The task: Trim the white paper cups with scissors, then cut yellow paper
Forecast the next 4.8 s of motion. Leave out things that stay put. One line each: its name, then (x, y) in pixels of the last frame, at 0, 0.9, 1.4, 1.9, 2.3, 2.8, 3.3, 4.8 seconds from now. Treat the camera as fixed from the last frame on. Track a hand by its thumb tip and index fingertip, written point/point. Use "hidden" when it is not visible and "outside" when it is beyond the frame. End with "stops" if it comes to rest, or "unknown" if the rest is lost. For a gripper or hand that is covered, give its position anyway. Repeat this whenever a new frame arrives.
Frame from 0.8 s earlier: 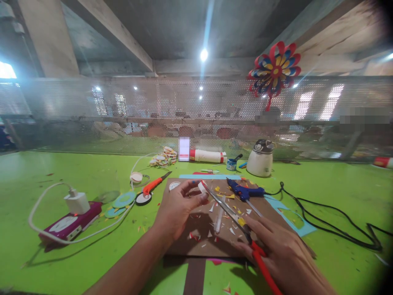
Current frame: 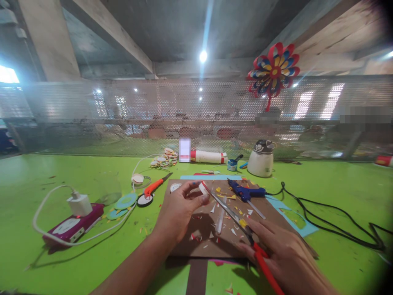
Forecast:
trimmed white paper cup with red rim: (204, 188) (208, 191) (211, 189) (194, 187) (196, 186) (192, 183) (197, 189) (187, 170)
large scissors with red and yellow handles: (249, 236) (253, 224) (258, 229) (277, 245) (274, 244) (275, 247) (277, 251) (247, 196)
left hand: (209, 195)/(206, 184) (211, 197)/(209, 180) (215, 206)/(208, 174) (187, 176)/(200, 182) (191, 180)/(198, 175) (192, 181)/(201, 178) (200, 186)/(201, 180) (183, 167)/(189, 160)
right hand: (243, 241)/(240, 221) (247, 226)/(247, 216) (258, 233)/(253, 220) (284, 251)/(274, 240) (282, 253)/(273, 242) (281, 254)/(271, 239) (282, 256)/(271, 241) (234, 201)/(229, 193)

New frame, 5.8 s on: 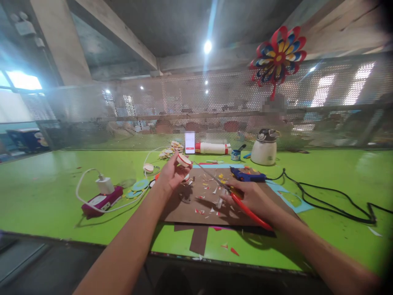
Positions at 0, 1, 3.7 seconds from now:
trimmed white paper cup with red rim: (184, 161) (191, 167) (192, 167)
left hand: (180, 152)/(185, 156) (192, 160)/(197, 162) (195, 160)/(194, 168)
right hand: (224, 195)/(222, 190) (225, 199)/(221, 192) (228, 200)/(225, 203)

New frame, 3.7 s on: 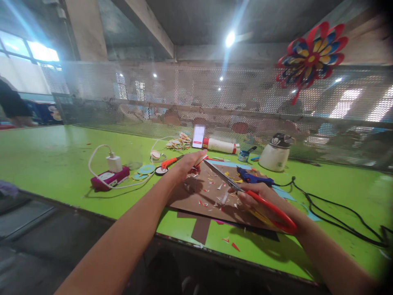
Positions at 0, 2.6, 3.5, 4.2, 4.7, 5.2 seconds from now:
trimmed white paper cup with red rim: (201, 159) (202, 162) (206, 153) (204, 150) (208, 149) (208, 149)
large scissors with red and yellow handles: (241, 191) (243, 192) (249, 186) (246, 186) (245, 190) (244, 189)
left hand: (206, 152)/(203, 160) (204, 153)/(206, 160) (203, 151)/(208, 146) stops
right hand: (236, 196)/(231, 199) (234, 196)/(237, 205) (238, 190)/(237, 193) (240, 193)/(232, 188) (239, 192)/(230, 187) (237, 191)/(234, 192)

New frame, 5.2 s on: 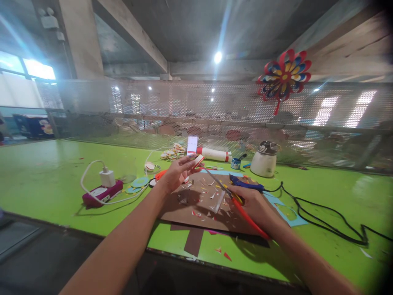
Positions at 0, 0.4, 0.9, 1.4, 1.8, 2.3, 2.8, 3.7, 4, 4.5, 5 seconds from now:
left hand: (196, 163)/(199, 156) (196, 164)/(199, 157) (196, 164)/(199, 158) (196, 164)/(199, 158) (198, 164)/(201, 161) (197, 167)/(199, 162) (194, 166)/(195, 158) (202, 172)/(201, 158) stops

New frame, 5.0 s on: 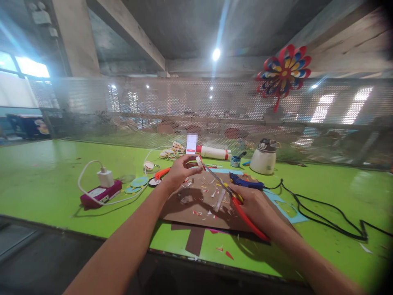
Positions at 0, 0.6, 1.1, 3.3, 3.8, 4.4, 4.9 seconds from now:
trimmed white paper cup with red rim: (200, 162) (201, 163) (200, 165) (193, 168) stops
left hand: (203, 170)/(200, 158) (204, 170)/(200, 160) (204, 171)/(200, 161) (192, 161)/(201, 166) (192, 162)/(195, 167) stops
right hand: (229, 199)/(224, 196) (230, 199)/(224, 195) (230, 199)/(226, 195) (237, 206)/(225, 208) (235, 201)/(223, 204) (234, 200)/(220, 204) (232, 206)/(243, 227)

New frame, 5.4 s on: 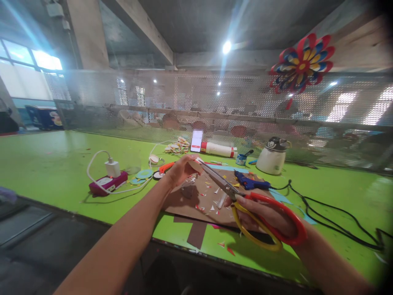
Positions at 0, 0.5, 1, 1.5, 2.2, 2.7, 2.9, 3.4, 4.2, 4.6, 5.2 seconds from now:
trimmed white paper cup with red rim: (195, 164) (196, 163) (203, 153) (205, 153) (210, 152) (208, 153) (208, 152) (207, 152) (201, 148) (202, 147) (206, 150)
left hand: (196, 157)/(199, 162) (197, 157)/(199, 160) (199, 155)/(207, 151) (207, 161)/(207, 146) (212, 162)/(210, 142) (211, 164)/(211, 144) (210, 164)/(210, 144) (210, 164)/(210, 145) (208, 153)/(202, 142) (208, 154)/(201, 140) (212, 158)/(207, 142)
right hand: (236, 199)/(223, 201) (236, 200)/(229, 211) (240, 198)/(227, 197) (234, 195)/(231, 196) (237, 194)/(232, 195) (238, 195)/(228, 185) (237, 196)/(228, 185) (244, 196)/(232, 180) stops

